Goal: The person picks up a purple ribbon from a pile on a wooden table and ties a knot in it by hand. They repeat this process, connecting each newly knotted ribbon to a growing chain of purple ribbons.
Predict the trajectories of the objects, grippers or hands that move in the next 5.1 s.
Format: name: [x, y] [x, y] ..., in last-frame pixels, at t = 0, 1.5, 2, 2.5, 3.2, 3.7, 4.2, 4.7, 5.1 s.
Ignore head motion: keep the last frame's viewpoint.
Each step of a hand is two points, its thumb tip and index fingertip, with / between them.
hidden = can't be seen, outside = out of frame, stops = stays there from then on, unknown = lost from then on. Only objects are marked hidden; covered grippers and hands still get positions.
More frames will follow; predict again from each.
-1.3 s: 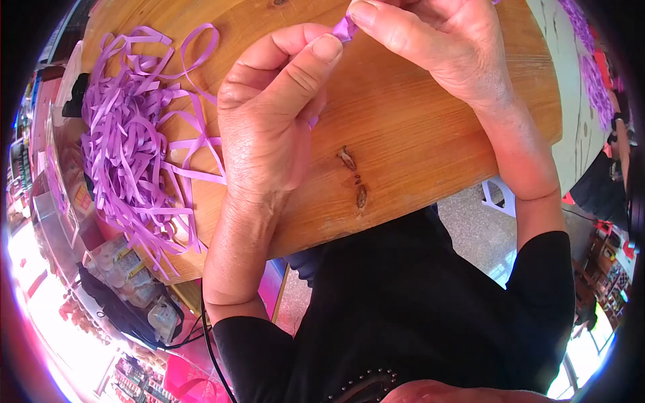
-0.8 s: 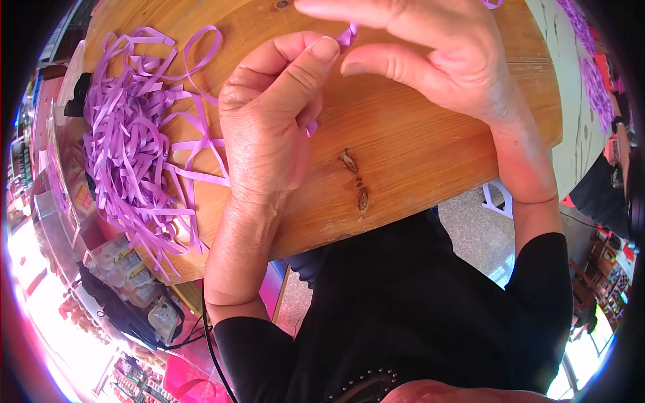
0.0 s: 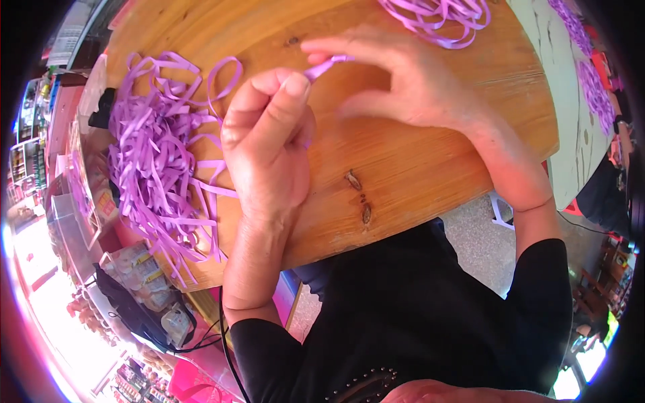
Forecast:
purple ribbon: [319, 70] [334, 61] [315, 78] [299, 80] [328, 55] [361, 46] [338, 63] [353, 84] [331, 58]
left hand: [292, 81]/[298, 73] [297, 78]/[304, 82] [285, 74]/[276, 42] [273, 63]/[272, 41] [310, 77]/[304, 62] [353, 61]/[355, 46] [320, 77]/[324, 72] [328, 80]/[325, 69] [328, 77]/[324, 65]
right hand: [347, 112]/[308, 52] [377, 43]/[357, 27] [364, 46]/[347, 37] [337, 78]/[334, 63] [371, 51]/[353, 41] [383, 41]/[371, 28] [376, 48]/[360, 38] [374, 101]/[356, 93] [354, 73]/[326, 57]

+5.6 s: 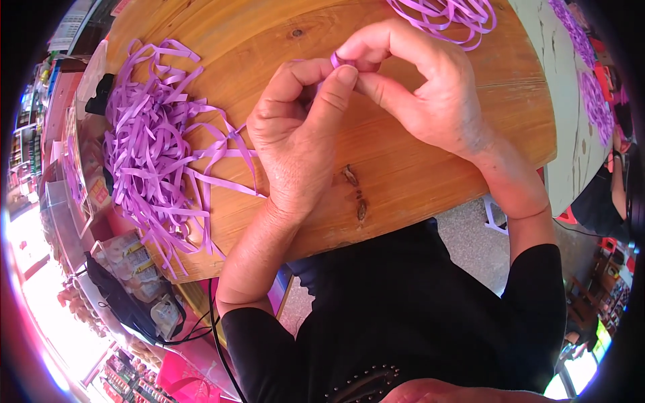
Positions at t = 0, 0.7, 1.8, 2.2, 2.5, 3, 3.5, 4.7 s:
purple ribbon: [338, 61] [354, 76] [333, 73] [327, 69] [329, 69] [337, 76] [328, 72] [340, 78]
left hand: [345, 78]/[343, 65] [353, 93]/[356, 83] [330, 75]/[328, 70] [327, 75]/[324, 67] [336, 81]/[329, 71] [308, 89]/[331, 69] [308, 83]/[323, 65] [316, 83]/[323, 75]
right hand: [360, 77]/[345, 54] [366, 89]/[343, 62] [369, 78]/[371, 56] [371, 75]/[377, 60] [361, 86]/[361, 69] [362, 70]/[357, 73] [375, 82]/[355, 55] [371, 79]/[352, 39]

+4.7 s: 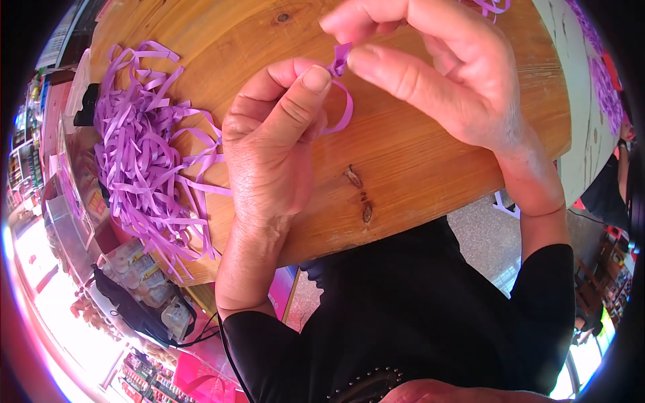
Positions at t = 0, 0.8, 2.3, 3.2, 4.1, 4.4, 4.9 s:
purple ribbon: [340, 66] [323, 63] outside [325, 106] [314, 88] [342, 77] [360, 97]
left hand: [310, 76]/[319, 65] [294, 70]/[289, 60] [246, 101]/[240, 86] [288, 122]/[288, 103] [172, 186]/[164, 180] [138, 211]/[136, 208] [121, 239]/[123, 233]
right hand: [382, 75]/[353, 20] [380, 71]/[370, 30] unknown

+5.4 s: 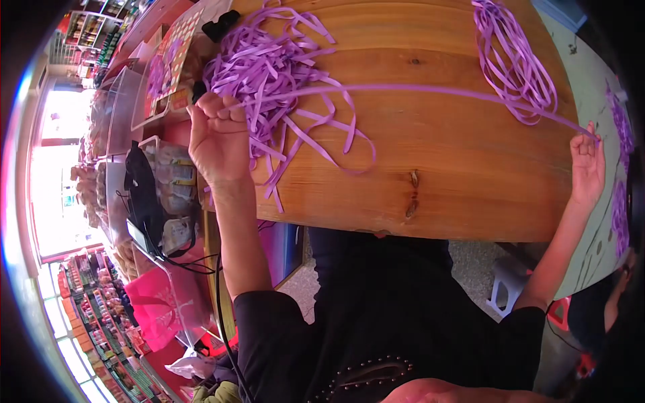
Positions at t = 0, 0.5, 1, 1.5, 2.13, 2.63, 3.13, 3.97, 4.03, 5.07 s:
purple ribbon: [413, 88] [437, 148] [415, 142] [428, 139] [424, 122] [430, 116] [428, 120] [426, 124] stops
left hand: [187, 108]/[195, 101] [311, 102]/[324, 87] [402, 138]/[406, 124] [420, 148]/[420, 139] [411, 131]/[413, 117] [413, 127]/[415, 115] [415, 129]/[416, 118] [416, 132]/[418, 121] [417, 133]/[420, 122] [415, 136]/[419, 127]
right hand: [598, 145]/[596, 130] [576, 123]/[576, 93] [430, 141]/[424, 115] [430, 145]/[426, 117] [437, 134]/[428, 112] [444, 127]/[435, 101] [441, 129]/[437, 110] [447, 124]/[444, 110] [443, 129]/[439, 115] [437, 134]/[434, 118]

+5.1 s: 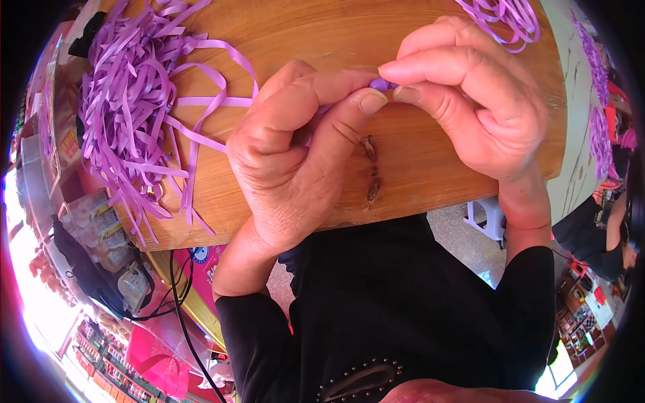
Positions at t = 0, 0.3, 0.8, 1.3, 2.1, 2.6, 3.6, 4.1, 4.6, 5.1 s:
purple ribbon: [381, 85] [385, 80] [385, 85] [385, 91] [381, 88] [386, 83] [388, 84] [394, 86] [392, 93] [390, 101]
left hand: [360, 97]/[366, 81] [363, 100]/[366, 80] [372, 103]/[375, 87] [370, 107]/[378, 89] [370, 99]/[376, 91] [365, 89]/[381, 85] [357, 86]/[391, 87] [362, 82]/[396, 98] [376, 96]/[394, 91] [372, 98]/[392, 95]
right hand: [401, 90]/[395, 65] [401, 85]/[398, 52] [402, 91]/[399, 68] [399, 100]/[397, 75] [397, 102]/[391, 80] [403, 100]/[384, 54] [410, 89]/[393, 63] [410, 86]/[395, 61] [402, 101]/[394, 68] [402, 109]/[385, 80]

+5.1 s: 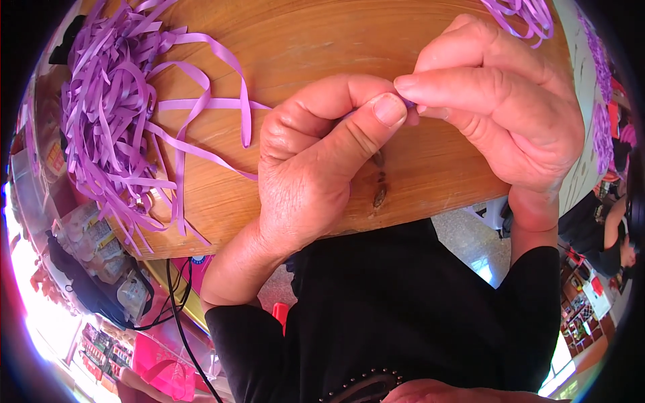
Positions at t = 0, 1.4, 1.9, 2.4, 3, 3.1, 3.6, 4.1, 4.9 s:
purple ribbon: [408, 103] [403, 108] [411, 117] [413, 97] [403, 104] [399, 106] [410, 107] [407, 117] [414, 107]
left hand: [387, 99]/[409, 94] [392, 123]/[397, 96] [396, 119]/[402, 110] [394, 112]/[399, 100] [397, 119]/[401, 103] [395, 120]/[397, 103] [398, 124]/[402, 103] [390, 122]/[392, 105] [409, 121]/[414, 102]
right hand: [422, 114]/[405, 79] [431, 124]/[421, 86] [424, 128]/[410, 91] [436, 117]/[412, 37] [424, 136]/[424, 90] [424, 132]/[418, 88] [438, 114]/[427, 80] [426, 120]/[421, 93] [440, 123]/[426, 81]

